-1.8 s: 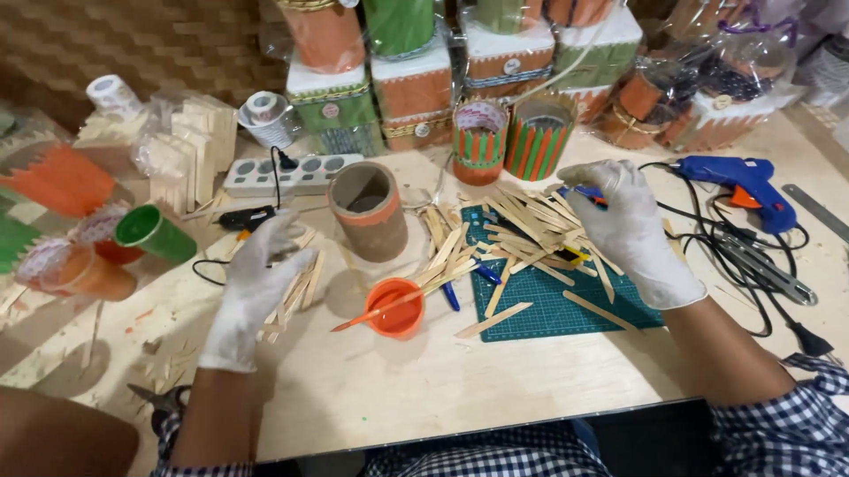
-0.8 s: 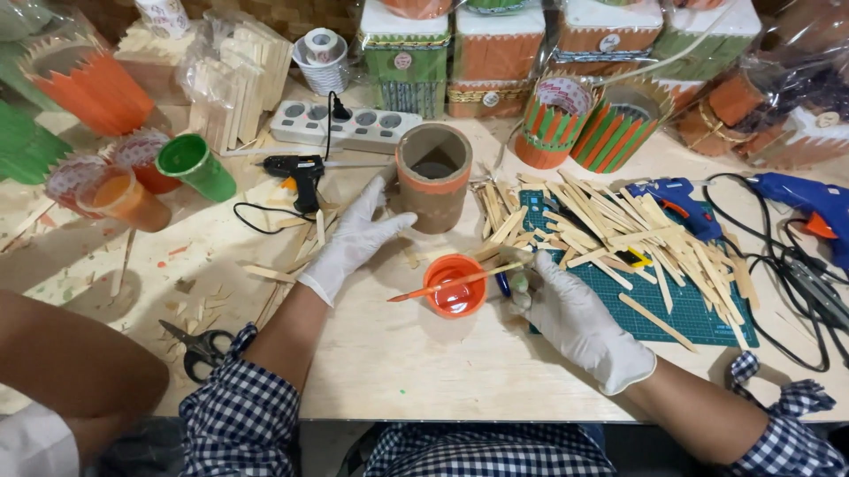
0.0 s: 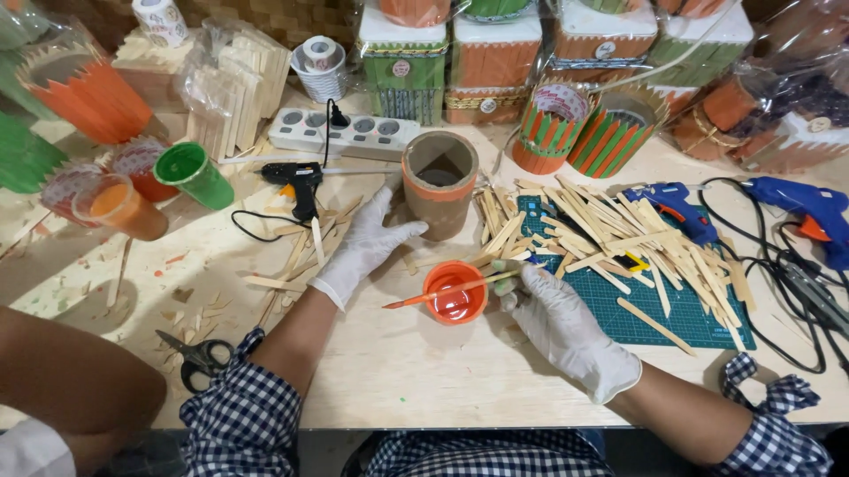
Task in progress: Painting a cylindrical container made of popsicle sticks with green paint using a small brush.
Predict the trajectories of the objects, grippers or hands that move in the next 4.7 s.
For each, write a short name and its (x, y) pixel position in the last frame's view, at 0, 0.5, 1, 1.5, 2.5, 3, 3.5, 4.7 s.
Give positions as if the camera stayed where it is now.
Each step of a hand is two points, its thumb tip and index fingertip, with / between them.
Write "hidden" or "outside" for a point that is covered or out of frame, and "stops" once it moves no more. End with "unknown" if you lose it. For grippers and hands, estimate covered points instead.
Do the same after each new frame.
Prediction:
left hand: (440, 226)/(412, 171) (429, 228)/(395, 178) (353, 193)/(338, 157) (516, 382)/(530, 391) unknown
right hand: (522, 266)/(503, 265) (546, 278)/(526, 274) (627, 321)/(603, 305) (665, 339)/(640, 335) (669, 348)/(651, 346) (716, 357)/(708, 358) (724, 370)/(716, 364) (680, 352)/(672, 391)

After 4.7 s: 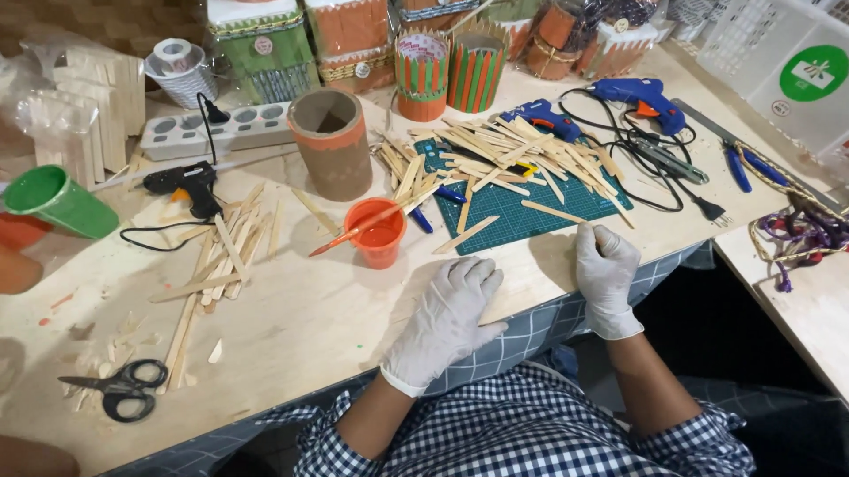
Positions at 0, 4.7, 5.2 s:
right hand: (583, 229)/(587, 261) outside outside

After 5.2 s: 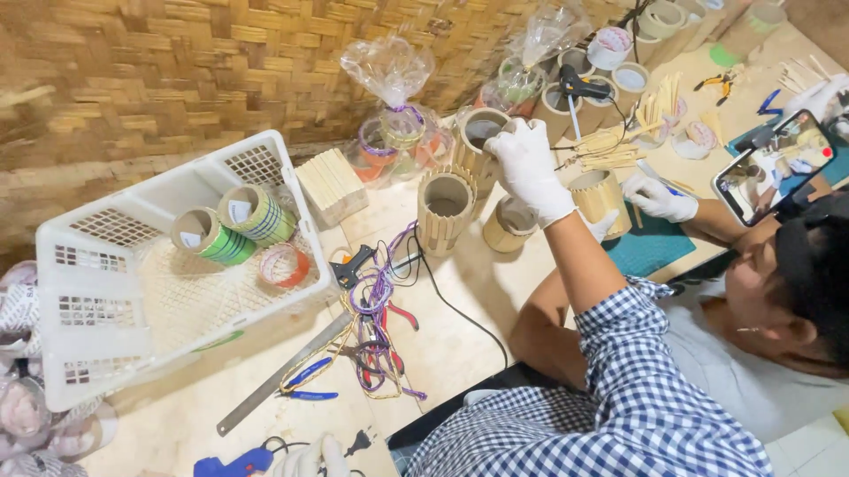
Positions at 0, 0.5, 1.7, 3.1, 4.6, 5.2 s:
cardboard tube covered with unpainted popsicle sticks: (479, 146) (427, 105) outside outside outside outside
right hand: (494, 149)/(492, 148) (469, 122)/(469, 102) outside outside outside outside

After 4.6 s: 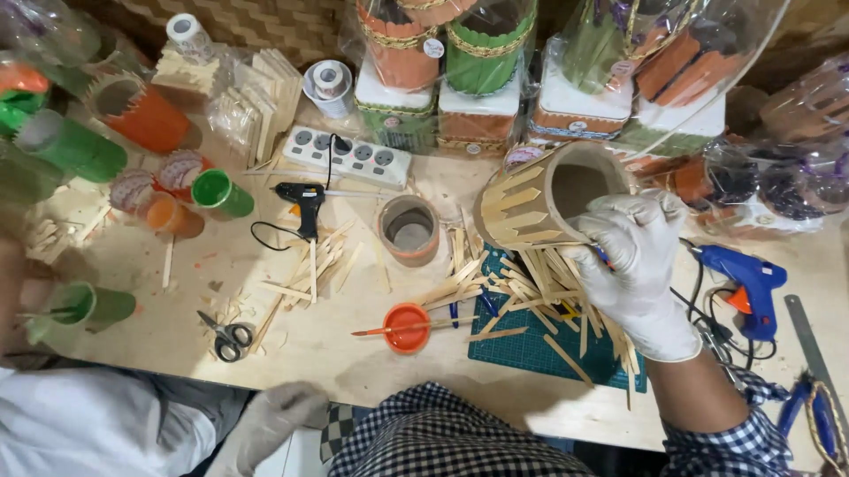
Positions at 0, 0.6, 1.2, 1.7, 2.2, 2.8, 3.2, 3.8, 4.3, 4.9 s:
cardboard tube covered with unpainted popsicle sticks: (550, 199) (407, 202) (402, 202) stops
small bunch of loose popsicle sticks: (312, 276) (312, 276) (312, 276) (312, 276) (312, 276) (312, 276) (340, 250) (321, 263) (302, 276) (299, 285)
left hand: (326, 397)/(325, 400) (312, 332)/(282, 297) (313, 339)/(279, 305) (312, 346)/(295, 308) (318, 338)/(313, 310) (331, 267)/(337, 256) (355, 270)/(352, 240) (354, 254)/(347, 216) (361, 245)/(373, 219) (367, 260)/(384, 232)
right hand: (565, 249)/(580, 224) (424, 226)/(419, 217) (397, 244)/(391, 201) (502, 293)/(508, 269) (519, 257)/(506, 255) (535, 252)/(522, 251) (512, 256)/(508, 254) (517, 253)/(517, 249) (516, 253)/(517, 250) (486, 255)/(493, 246)

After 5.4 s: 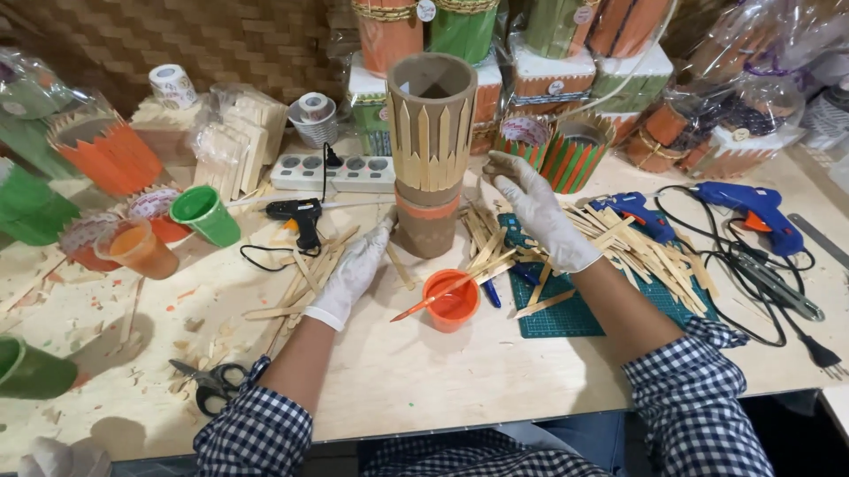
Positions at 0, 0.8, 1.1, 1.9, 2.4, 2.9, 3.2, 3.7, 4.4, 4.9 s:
small paintbrush with orange paint: (451, 288) (451, 288) (451, 288) (451, 288) (451, 288) (451, 288) (451, 288) (451, 288) (485, 242) (533, 230)
left hand: (391, 227)/(399, 215) (406, 246)/(396, 221) (412, 247)/(396, 219) (405, 246)/(396, 211) (403, 251)/(390, 211) (420, 244)/(399, 211) (423, 239)/(397, 211) (412, 245)/(392, 219) (411, 242)/(396, 209) (466, 346)/(434, 263)
right hand: (493, 177)/(489, 153) (423, 191)/(434, 116) (417, 192)/(435, 117) (436, 190)/(462, 104) (509, 163)/(503, 142) (490, 191)/(484, 177) (501, 192)/(494, 179) (537, 251)/(506, 270) (559, 208)/(536, 219) (600, 206)/(594, 212)

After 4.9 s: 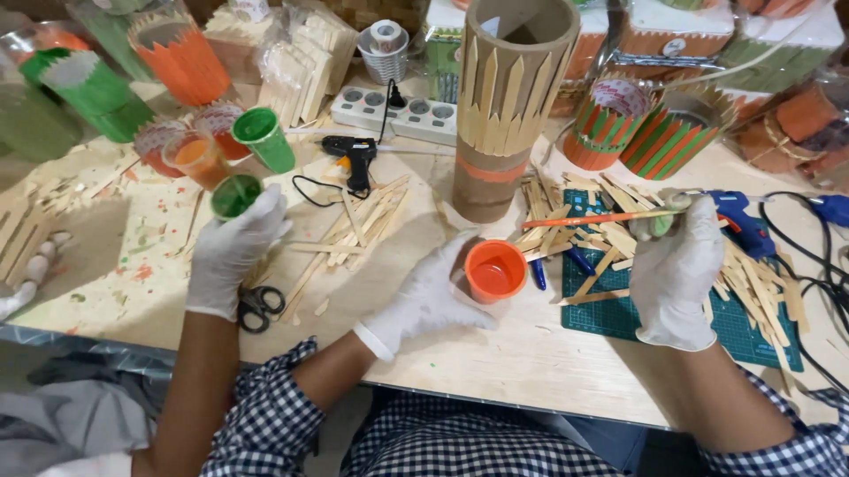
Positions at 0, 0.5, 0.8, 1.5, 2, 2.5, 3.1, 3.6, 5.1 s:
plastic cup of bright orange paint: (494, 272) (447, 254) (315, 259) (138, 210) (108, 206) (101, 212) (101, 212) (101, 212) hidden
small paintbrush with orange paint: (600, 217) (599, 225) (600, 228) (550, 245) (542, 244) (546, 249) (456, 195) (246, 215) (35, 188)
clear plastic cup of darker green paint: (236, 199) (236, 199) (236, 199) (236, 199) (236, 199) (236, 199) (279, 262) (321, 337) (354, 295)
small paintbrush with green paint: (253, 164) (253, 164) (253, 164) (253, 164) (253, 164) (253, 164) (294, 236) (358, 320) (388, 274)
left hand: (495, 325)/(479, 231) (436, 249)/(449, 231) (351, 272)/(315, 232) (168, 202)/(116, 190) (151, 203)/(65, 203) (282, 235)/(227, 189) (317, 276)/(275, 231) (363, 343)/(336, 304) (388, 305)/(351, 262)
right hand: (688, 203)/(679, 209) (696, 207)/(678, 222) (699, 207)/(675, 219) (634, 215)/(622, 227) (625, 219)/(619, 229) (641, 217)/(630, 230) (538, 203)/(516, 192) (323, 196)/(299, 199) (339, 186)/(314, 179)

